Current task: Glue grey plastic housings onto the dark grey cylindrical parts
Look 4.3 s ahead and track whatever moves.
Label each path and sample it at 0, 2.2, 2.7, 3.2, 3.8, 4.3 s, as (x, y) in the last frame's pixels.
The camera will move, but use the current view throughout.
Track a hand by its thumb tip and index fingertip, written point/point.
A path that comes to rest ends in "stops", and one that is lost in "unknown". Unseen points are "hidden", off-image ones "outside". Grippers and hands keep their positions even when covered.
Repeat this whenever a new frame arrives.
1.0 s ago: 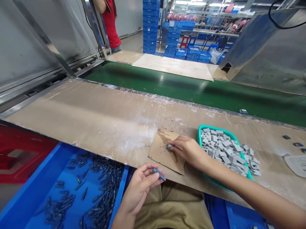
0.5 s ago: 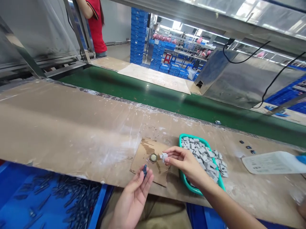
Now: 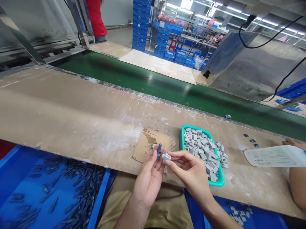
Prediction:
grey plastic housing: (166, 158) (218, 109) stops
dark grey cylindrical part: (159, 151) (216, 109) stops
grey plastic housing: hidden hidden hidden (202, 136) (148, 156) (142, 154)
right hand: (166, 163)/(168, 156) (194, 139)/(192, 132) (200, 135)/(195, 129) (197, 134)/(192, 132) (159, 151)/(156, 149) (159, 151)/(154, 148)

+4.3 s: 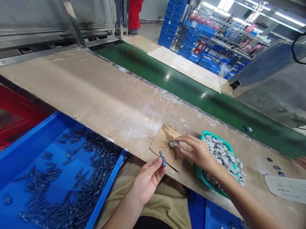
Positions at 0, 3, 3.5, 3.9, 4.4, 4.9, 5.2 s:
grey plastic housing: (175, 144) (270, 123) stops
dark grey cylindrical part: (163, 158) (268, 122) stops
grey plastic housing: hidden hidden (242, 142) (254, 144) (188, 142) (196, 145) (220, 163)
dark grey cylindrical part: hidden hidden hidden hidden (163, 160) (170, 155) (191, 163)
right hand: (179, 147)/(175, 143) (223, 138)/(225, 134) (228, 143)/(227, 137) (239, 143)/(230, 138) (182, 145)/(180, 141) (190, 149)/(202, 150) (210, 169)/(233, 179)

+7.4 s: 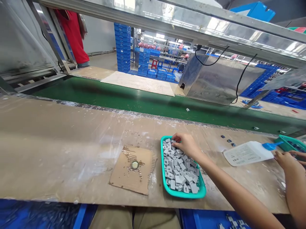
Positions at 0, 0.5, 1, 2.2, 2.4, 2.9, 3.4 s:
grey plastic housing: hidden (172, 143) (171, 144) (115, 191) (106, 205) (107, 208) (116, 193)
dark grey cylindrical part: hidden hidden hidden (131, 183) (138, 181) (142, 183) (136, 179)
right hand: (173, 144)/(172, 141) (173, 142)/(173, 140) (173, 141)/(173, 139) (134, 182)/(136, 175) (130, 196)/(133, 186) (129, 201)/(134, 190) (136, 186)/(138, 182)

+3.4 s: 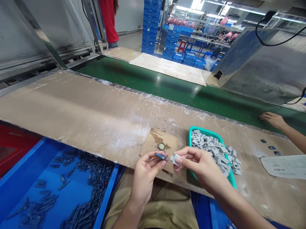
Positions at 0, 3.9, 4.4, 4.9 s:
grey plastic housing: (176, 159) (256, 113) stops
dark grey cylindrical part: (161, 156) (253, 112) stops
grey plastic housing: hidden (207, 128) (193, 130) (173, 139)
right hand: (175, 161)/(174, 158) (204, 130)/(200, 126) (194, 133)/(190, 128) (175, 140)/(171, 136)

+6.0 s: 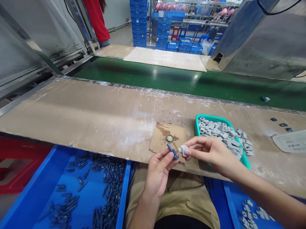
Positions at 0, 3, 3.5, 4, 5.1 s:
grey plastic housing: (184, 151) (259, 83) stops
dark grey cylindrical part: (173, 151) (257, 85) stops
grey plastic housing: hidden hidden hidden (218, 115) (175, 135)
dark grey cylindrical part: hidden hidden hidden (166, 156) (163, 148)
right hand: (184, 153)/(182, 150) (211, 126)/(205, 124) (214, 120)/(209, 119) (223, 113)/(217, 112) (176, 138)/(173, 136)

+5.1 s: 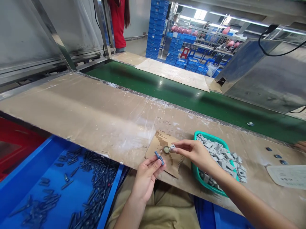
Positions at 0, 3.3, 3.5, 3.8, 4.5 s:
grey plastic housing: (173, 148) (238, 123) stops
dark grey cylindrical part: (159, 158) (235, 123) stops
grey plastic housing: hidden (210, 139) (189, 142) (170, 148) (175, 159)
dark grey cylindrical part: hidden hidden (100, 183) (125, 179) (153, 166)
right hand: (173, 151)/(171, 147) (212, 139)/(208, 137) (191, 143)/(188, 139) (172, 150)/(170, 145) (176, 157)/(177, 154)

